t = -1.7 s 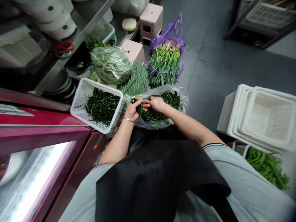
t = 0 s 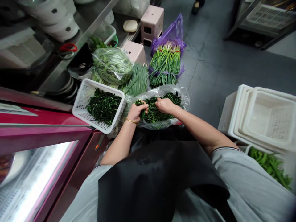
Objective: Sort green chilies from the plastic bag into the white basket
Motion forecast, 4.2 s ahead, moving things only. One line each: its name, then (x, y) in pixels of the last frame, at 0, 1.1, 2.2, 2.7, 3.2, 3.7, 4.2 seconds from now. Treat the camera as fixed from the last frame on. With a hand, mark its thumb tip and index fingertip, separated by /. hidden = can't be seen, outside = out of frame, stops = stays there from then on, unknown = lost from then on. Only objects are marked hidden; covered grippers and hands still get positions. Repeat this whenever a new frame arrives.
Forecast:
bunch of green chilies: (141, 108) (153, 104) (140, 110) (148, 111) (151, 114) (149, 107) (141, 109)
left hand: (149, 105)/(145, 106) (161, 108)/(156, 104) (147, 106)/(144, 106) (153, 107)/(149, 107) (157, 109)/(155, 110) (156, 109)/(155, 107) (148, 109)/(147, 104)
right hand: (157, 107)/(157, 107) (162, 102)/(161, 104) (157, 115)/(158, 115) (158, 108)/(159, 113) (159, 110)/(157, 110) (157, 101)/(156, 103) (156, 118)/(154, 117)

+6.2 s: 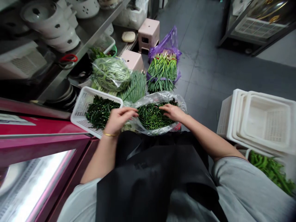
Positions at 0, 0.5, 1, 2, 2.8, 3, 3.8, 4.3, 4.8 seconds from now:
bunch of green chilies: hidden hidden (153, 103) (142, 113) (150, 108) (158, 109) (156, 108) (158, 110) (148, 110)
left hand: (133, 112)/(135, 111) (150, 113)/(151, 115) (155, 102)/(156, 104) (148, 104)/(146, 107) (156, 110)/(156, 109) (162, 110)/(163, 109) (158, 110)/(159, 108) (161, 111)/(162, 109) (152, 111)/(151, 111)
right hand: (164, 114)/(159, 110) (161, 106)/(159, 105) (162, 104)/(160, 104) (154, 105)/(154, 104) (167, 111)/(169, 110) (164, 109)/(164, 109) (165, 109)/(167, 108) (162, 108)/(164, 109) (160, 111)/(161, 114)

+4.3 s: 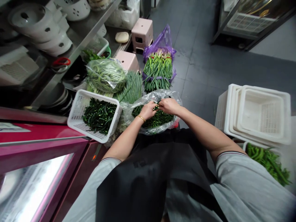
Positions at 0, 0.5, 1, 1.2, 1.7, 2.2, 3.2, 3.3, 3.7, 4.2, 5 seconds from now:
bunch of green chilies: (154, 109) (144, 109) (147, 108) (147, 109) (148, 113) (138, 112) (141, 117) (142, 117) (141, 114) (142, 118) (146, 103)
left hand: (157, 109)/(158, 107) (148, 110)/(148, 110) (154, 111)/(150, 110) (154, 111)/(148, 113) (152, 115)/(153, 114) (141, 108)/(142, 109) (145, 112)/(144, 112) (147, 111)/(145, 111) (148, 109)/(147, 109) (150, 116)/(149, 115) (154, 108)/(149, 105)
right hand: (158, 107)/(161, 107) (156, 110)/(158, 112) (151, 105)/(152, 107) (153, 106)/(154, 106) (154, 115)/(157, 116) (155, 106)/(154, 106) (154, 109)/(155, 107) (152, 109)/(154, 108) (154, 108)/(154, 109) (151, 126)/(154, 128) (152, 102)/(152, 104)

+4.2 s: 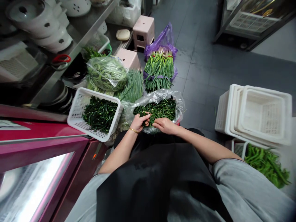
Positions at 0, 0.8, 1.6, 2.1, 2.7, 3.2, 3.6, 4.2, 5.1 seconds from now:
bunch of green chilies: (144, 117) (148, 102) (141, 112) (136, 113) (146, 118) (142, 108) (139, 111) (133, 112) (145, 112)
left hand: (152, 115)/(150, 114) (155, 107)/(150, 104) (148, 116)/(145, 113) (144, 115)/(141, 113) (152, 123)/(152, 117) (149, 112)/(147, 109) (147, 110)/(144, 109) (141, 113)/(139, 111) (152, 113)/(151, 111)
right hand: (152, 125)/(155, 127) (153, 101)/(153, 103) (152, 116)/(153, 115) (143, 106)/(148, 107) (156, 109)/(156, 111) (156, 109)/(155, 108) (153, 116)/(156, 120) (146, 108)/(145, 108) (150, 107)/(152, 109)

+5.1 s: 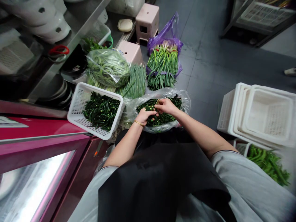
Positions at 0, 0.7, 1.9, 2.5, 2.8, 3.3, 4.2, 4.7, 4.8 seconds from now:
clear plastic bag of green chilies: (160, 111) (160, 111) (161, 107) (168, 108) (168, 103) (167, 107) (169, 111) stops
left hand: (157, 112)/(155, 110) (94, 99)/(86, 97) (160, 81)/(157, 75) (148, 100)/(146, 104) (149, 104)/(146, 108) (146, 107)/(143, 110) (159, 118)/(160, 117) (171, 106)/(172, 108) (171, 106)/(171, 109)
right hand: (155, 106)/(156, 108) (146, 105)/(149, 104) (163, 109)/(161, 104) (188, 107)/(187, 109) (194, 94)/(191, 98) (194, 98)/(191, 101) (179, 117)/(179, 119) (173, 100)/(171, 103) (175, 101)/(173, 102)

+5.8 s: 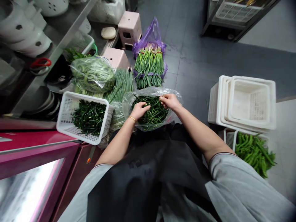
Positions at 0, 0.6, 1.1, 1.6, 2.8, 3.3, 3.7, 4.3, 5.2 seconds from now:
bunch of green chilies: (145, 107) (149, 108) (134, 109) (148, 108) (145, 107) (134, 108) (136, 108) (138, 105) (139, 106)
left hand: (149, 107)/(146, 109) (154, 109)/(152, 110) (132, 97)/(135, 106) (156, 108)/(152, 110) (149, 95)/(148, 103) (136, 100)/(137, 103) (143, 105)/(142, 105) (147, 106)/(145, 106) (148, 109)/(145, 108)
right hand: (158, 100)/(160, 103) (156, 106)/(160, 110) (150, 103)/(154, 100) (154, 102)/(154, 105) (147, 113)/(150, 116) (156, 114)/(156, 114) (157, 108)/(155, 109) (153, 102)/(154, 103) (155, 114)/(158, 114)

